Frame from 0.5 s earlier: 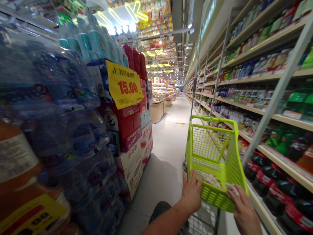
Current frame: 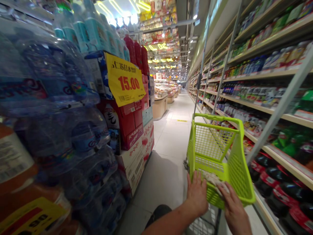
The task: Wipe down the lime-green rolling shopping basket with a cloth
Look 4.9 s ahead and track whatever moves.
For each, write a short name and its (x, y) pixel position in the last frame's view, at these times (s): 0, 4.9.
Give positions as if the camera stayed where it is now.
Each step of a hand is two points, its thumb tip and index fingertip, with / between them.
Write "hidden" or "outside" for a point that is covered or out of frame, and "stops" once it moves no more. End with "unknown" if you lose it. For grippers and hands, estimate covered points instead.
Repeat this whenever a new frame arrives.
lime-green rolling shopping basket: (218, 163) (203, 155)
crumpled off-white cloth: (214, 181) (199, 179)
right hand: (230, 202)/(221, 186) (123, 142)/(120, 142)

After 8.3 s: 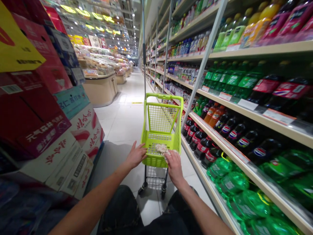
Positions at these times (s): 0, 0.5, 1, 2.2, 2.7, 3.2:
crumpled off-white cloth: (162, 149) (166, 151) (166, 151) (179, 154) (188, 151) (177, 139)
left hand: (146, 155)/(147, 156) (147, 154)/(146, 157) (150, 156)/(149, 159) (174, 153)/(176, 147) (160, 144)/(163, 139) (147, 135)/(147, 126)
right hand: (169, 158)/(164, 152) (176, 157)/(171, 151) (177, 156)/(172, 151) (180, 153)/(178, 148) (193, 157)/(192, 149) (179, 145)/(173, 139)

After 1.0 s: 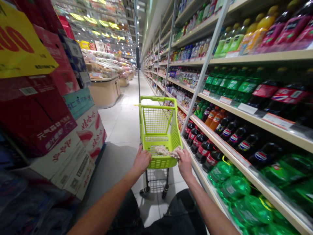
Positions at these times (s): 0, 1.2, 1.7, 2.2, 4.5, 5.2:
crumpled off-white cloth: (167, 152) (179, 156) (189, 153) (178, 141) (193, 148) (184, 148)
left hand: (151, 157)/(150, 160) (175, 154)/(177, 148) (162, 145)/(164, 140) (149, 136)/(149, 127) (174, 141)/(176, 136) (149, 136)/(147, 137)
right hand: (177, 157)/(173, 152) (181, 154)/(179, 149) (194, 158)/(192, 151) (180, 146)/(174, 140) (194, 153)/(191, 147) (189, 146)/(188, 140)

